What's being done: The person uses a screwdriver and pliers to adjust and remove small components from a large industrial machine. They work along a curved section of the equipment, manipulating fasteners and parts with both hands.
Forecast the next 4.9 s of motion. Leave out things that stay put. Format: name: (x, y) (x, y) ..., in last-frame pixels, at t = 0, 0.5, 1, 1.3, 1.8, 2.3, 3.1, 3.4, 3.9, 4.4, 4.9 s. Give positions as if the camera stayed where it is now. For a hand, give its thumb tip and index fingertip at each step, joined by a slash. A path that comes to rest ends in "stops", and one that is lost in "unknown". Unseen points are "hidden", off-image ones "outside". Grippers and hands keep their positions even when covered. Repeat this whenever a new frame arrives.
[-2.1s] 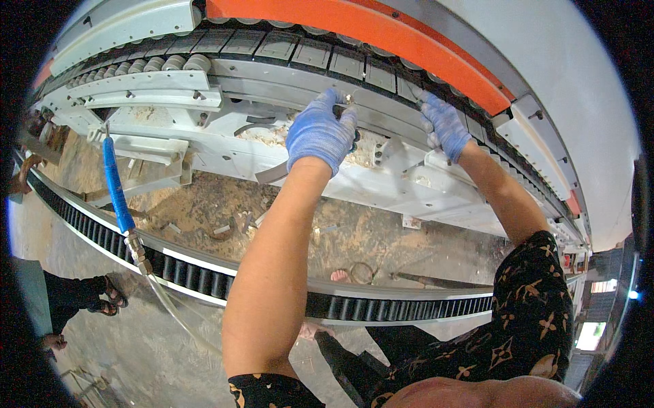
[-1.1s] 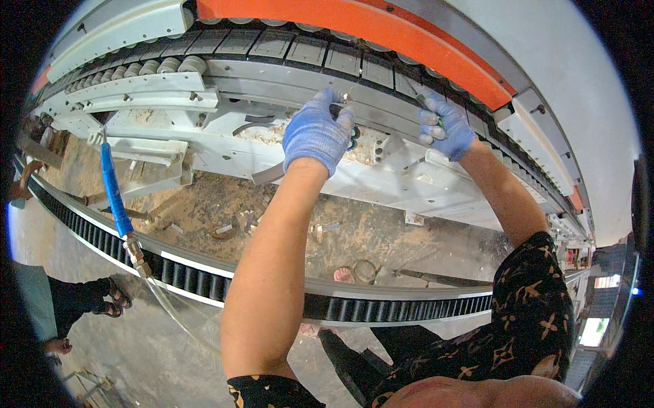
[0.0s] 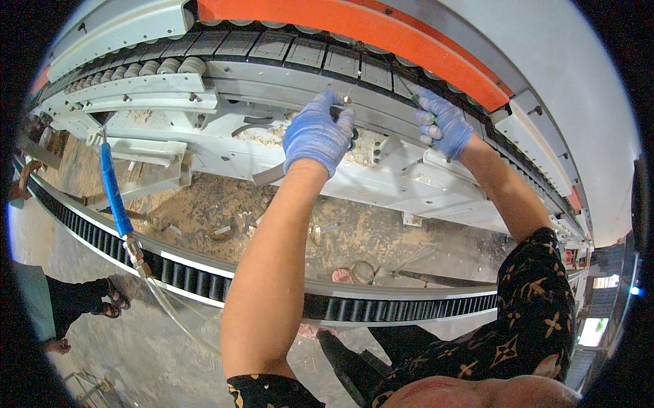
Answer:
right hand: (421, 98)/(409, 88) (421, 101)/(412, 94) (420, 104)/(410, 93) (423, 103)/(415, 97) (420, 105)/(407, 90) (421, 103)/(407, 87) (422, 97)/(415, 96) (422, 99)/(421, 104) (421, 103)/(407, 88) stops

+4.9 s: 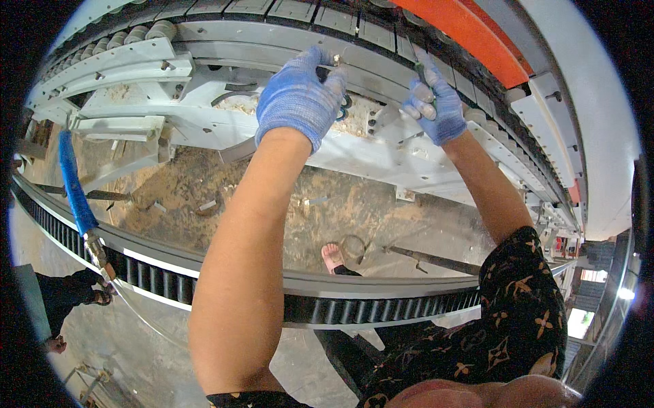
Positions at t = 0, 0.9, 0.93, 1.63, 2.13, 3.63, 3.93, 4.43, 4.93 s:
long screwdriver with green and black handle: (419, 68) (425, 69) (425, 69) (296, 56) (269, 79) (316, 95) (322, 100) (326, 98) (331, 93)
large scissors with blue handles: (342, 90) (348, 89) (347, 88) (332, 100) (315, 97) (386, 153) (379, 144) (383, 139) (390, 141)
left hand: (339, 73)/(325, 65) (348, 69)/(329, 69) (348, 69)/(330, 69) (295, 37)/(295, 51) (206, 39)/(245, 36) (349, 84)/(328, 84) (357, 86)/(340, 91) (370, 83)/(344, 98) (372, 86)/(354, 98)
right hand: (432, 69)/(419, 54) (432, 68)/(418, 60) (432, 69)/(418, 61) (342, 122)/(339, 85) (338, 107)/(330, 94) (419, 153)/(369, 158) (383, 154)/(351, 145) (445, 129)/(357, 112) (456, 133)/(352, 133)

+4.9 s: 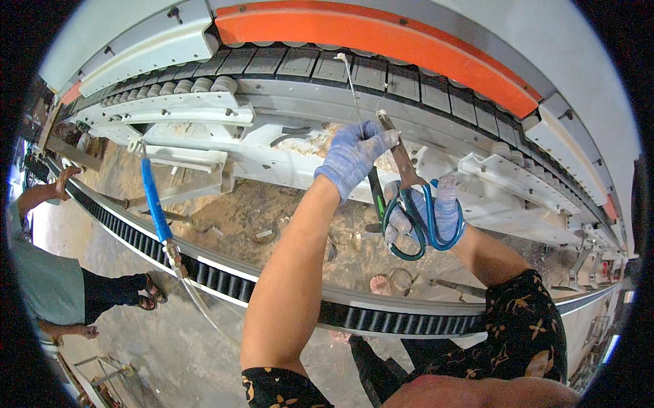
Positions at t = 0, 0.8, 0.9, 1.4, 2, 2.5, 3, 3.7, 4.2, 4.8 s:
long screwdriver with green and black handle: (365, 145) (342, 123) (343, 122) (310, 123) (378, 143) (376, 157) (387, 167) (376, 149) (389, 202) (381, 223)
large scissors with blue handles: (411, 184) (409, 188) (409, 189) (436, 194) (436, 229) (427, 232) (432, 231) (436, 210) (444, 205) (441, 201)
left hand: (397, 137)/(384, 148) (376, 122)/(370, 130) (370, 122)/(363, 127) (326, 96)/(327, 124) (412, 167)/(408, 152) (406, 172)/(400, 167) (403, 169)/(392, 163) (400, 161)/(393, 165) (405, 159)/(405, 164) (409, 164)/(403, 166)
right hand: (461, 173)/(383, 177) (445, 183)/(379, 192) (444, 182)/(381, 194) (469, 190)/(407, 200) (452, 235)/(414, 231) (442, 245)/(410, 241) (444, 237)/(424, 252) (427, 232)/(437, 204) (437, 224)/(449, 193) (438, 224)/(449, 191)

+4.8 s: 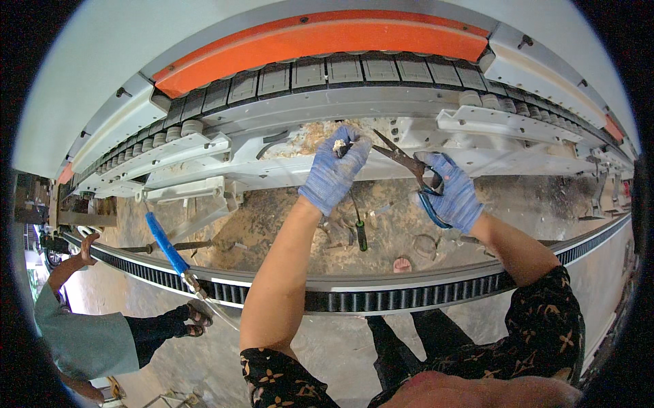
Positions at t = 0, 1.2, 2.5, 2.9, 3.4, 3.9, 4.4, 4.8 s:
long screwdriver with green and black handle: (356, 209) (367, 210) (345, 208) (344, 207) (342, 205) (328, 204) (334, 186) (349, 188)
large scissors with blue handles: (417, 169) (428, 159) (402, 162) (397, 168) (408, 169) (407, 155) (408, 165) (413, 167)
left hand: (366, 146)/(362, 149) (370, 141)/(365, 152) (347, 134)/(335, 136) (349, 139)/(333, 135) (359, 151)/(344, 146) (336, 132)/(323, 137) (352, 135)/(347, 128) (356, 136)/(348, 134)
right hand: (421, 193)/(421, 157) (434, 177)/(432, 143) (415, 192)/(409, 158) (410, 201)/(405, 163) (420, 195)/(413, 162) (416, 183)/(414, 150) (418, 191)/(413, 159) (426, 195)/(419, 161)

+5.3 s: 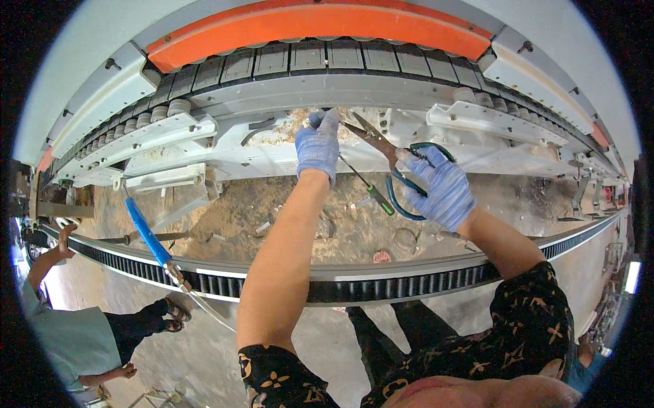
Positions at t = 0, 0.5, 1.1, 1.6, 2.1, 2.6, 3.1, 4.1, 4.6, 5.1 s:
long screwdriver with green and black handle: (360, 177) (348, 180) (347, 167) (335, 181) (338, 193) hidden hidden hidden hidden hidden
large scissors with blue handles: (394, 155) (405, 154) (398, 154) (431, 99) (393, 61) (381, 60) (370, 58) (378, 58) (384, 57) (395, 61)
left hand: (333, 110)/(336, 119) (344, 114)/(338, 117) (299, 102)/(302, 113) (337, 114)/(323, 112) (359, 114)/(343, 112) (374, 113)/(357, 104) (383, 116)/(368, 100) (377, 116)/(363, 108) (375, 117)/(357, 102) (369, 119)/(355, 108)
right hand: (411, 188)/(403, 156) (422, 182)/(414, 157) (406, 184)/(404, 149) (431, 111)/(431, 90) (382, 62)/(393, 44) (374, 64)/(390, 41) (367, 59)/(380, 42) (368, 56)/(382, 43) (371, 51)/(382, 46) (384, 58)/(396, 44)

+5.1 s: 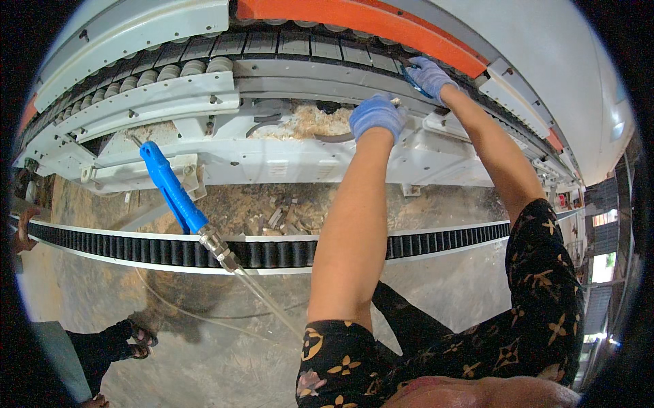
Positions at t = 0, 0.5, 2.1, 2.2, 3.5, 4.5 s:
large scissors with blue handles: (409, 74) (403, 74) (394, 68) (395, 68) (443, 132) (402, 284)
left hand: (402, 111)/(385, 103) (407, 110)/(386, 103) (410, 112)/(391, 105) (411, 112)/(391, 104) (326, 72)/(314, 72) outside
right hand: (403, 70)/(409, 61) (400, 72)/(409, 60) (390, 65)/(399, 59) (391, 65)/(400, 59) (465, 138)/(429, 134) (383, 281)/(365, 281)

